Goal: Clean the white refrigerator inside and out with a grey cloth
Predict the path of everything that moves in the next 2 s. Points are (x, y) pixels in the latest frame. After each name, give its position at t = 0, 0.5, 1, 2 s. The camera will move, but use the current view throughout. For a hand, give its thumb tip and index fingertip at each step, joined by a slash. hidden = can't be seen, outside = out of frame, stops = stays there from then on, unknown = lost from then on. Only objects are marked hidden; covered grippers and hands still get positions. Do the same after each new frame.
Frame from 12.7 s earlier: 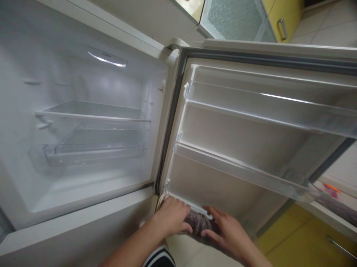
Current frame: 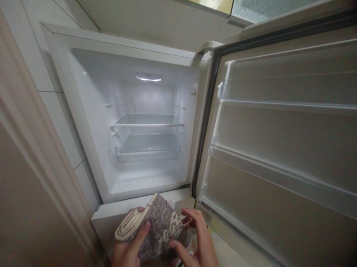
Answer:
grey patterned cloth: (156, 230) (161, 246) (171, 244) (257, 245)
left hand: (149, 220)/(146, 213) (160, 257)/(156, 241) (152, 240)/(166, 210) (227, 215)/(231, 190)
right hand: (173, 240)/(178, 214) (173, 231)/(178, 231) (172, 228)/(167, 229) (309, 246)/(324, 243)

